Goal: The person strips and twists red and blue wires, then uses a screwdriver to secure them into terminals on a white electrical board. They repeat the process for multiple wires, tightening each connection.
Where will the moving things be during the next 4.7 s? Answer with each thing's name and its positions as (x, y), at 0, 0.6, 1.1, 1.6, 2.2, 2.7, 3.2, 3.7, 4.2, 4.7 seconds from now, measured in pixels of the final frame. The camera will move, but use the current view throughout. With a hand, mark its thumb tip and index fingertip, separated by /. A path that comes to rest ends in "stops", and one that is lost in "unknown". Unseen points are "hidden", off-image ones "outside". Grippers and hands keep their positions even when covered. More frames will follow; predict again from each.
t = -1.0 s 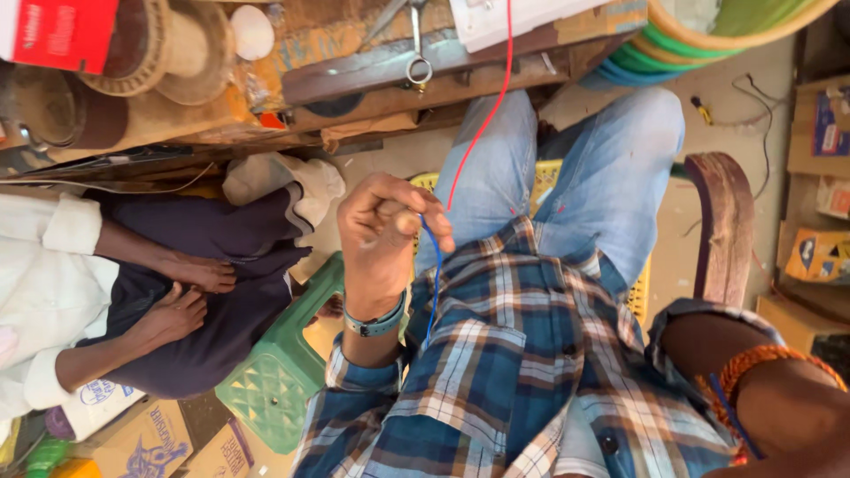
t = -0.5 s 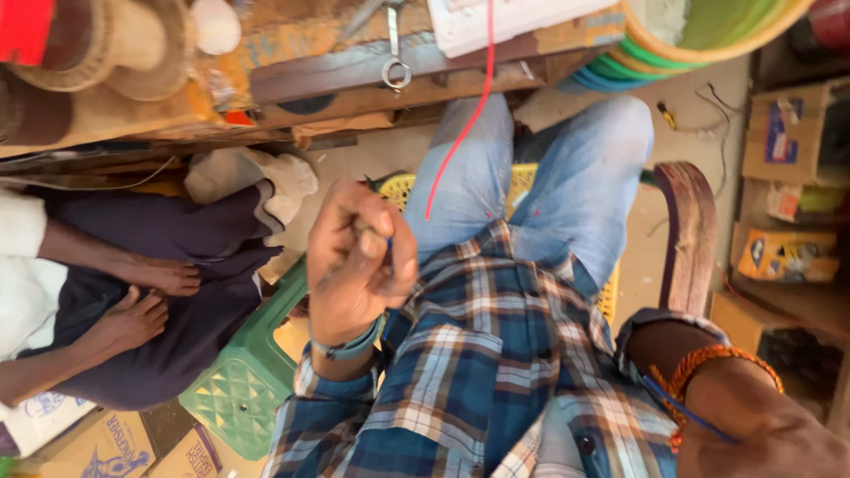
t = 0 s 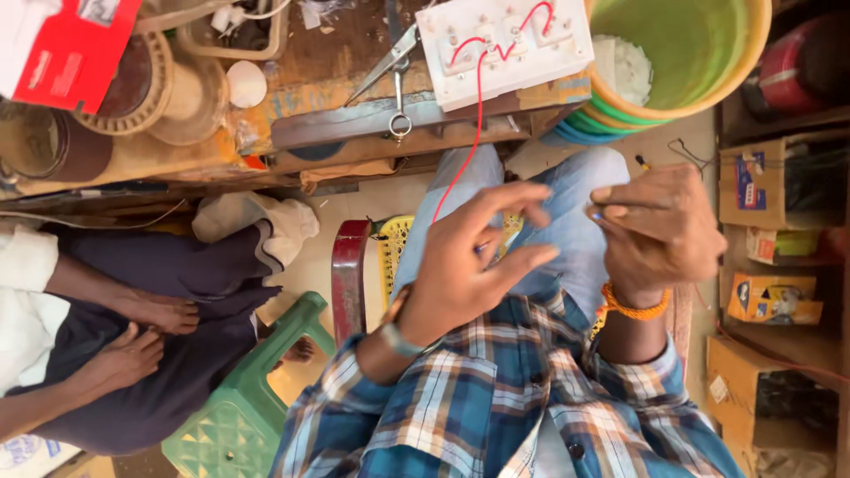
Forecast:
blue wire piece: (451, 261) (514, 245) hidden hidden (485, 208) (494, 249) hidden hidden hidden hidden
blue wire piece: (596, 212) (588, 233) (566, 236) (583, 239) (554, 204) (565, 235) (661, 178) (672, 261) (688, 377) (691, 412)
left hand: (539, 260)/(529, 203) (575, 239)/(576, 223) (554, 240)/(557, 226) (542, 192)/(535, 188) (543, 207)/(547, 195) (532, 199)/(535, 200) (550, 210)/(548, 206) (548, 262)/(567, 178) (487, 265)/(495, 234) (509, 316)/(517, 290)
right hand: (595, 200)/(629, 213) (575, 222)/(601, 219) (553, 242)/(579, 224) (548, 210)/(563, 202) (555, 205)/(561, 202) (568, 249)/(568, 235) (667, 186)/(639, 187) (738, 293)/(772, 247) outside/(755, 472) outside

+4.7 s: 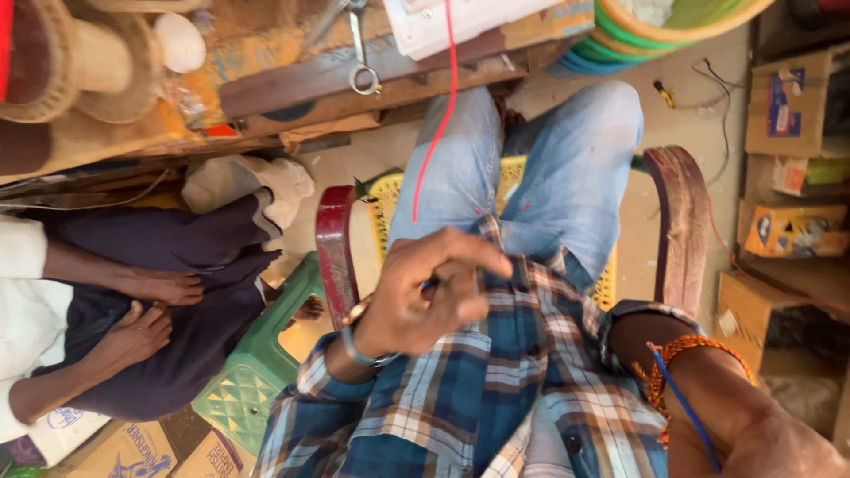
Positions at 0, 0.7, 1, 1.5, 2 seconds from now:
blue wire piece: hidden hidden hidden (468, 162) (507, 167)
blue wire piece: (688, 409) (716, 134) (615, 210) (623, 207) (600, 158)
left hand: (489, 305)/(500, 271) (592, 206)/(583, 165) (593, 217)/(590, 201) (579, 210)/(583, 201) (575, 155)/(583, 129)
right hand: outside (609, 155)/(633, 178) (601, 184)/(627, 194) (593, 206)/(623, 191) (603, 157)/(609, 147)

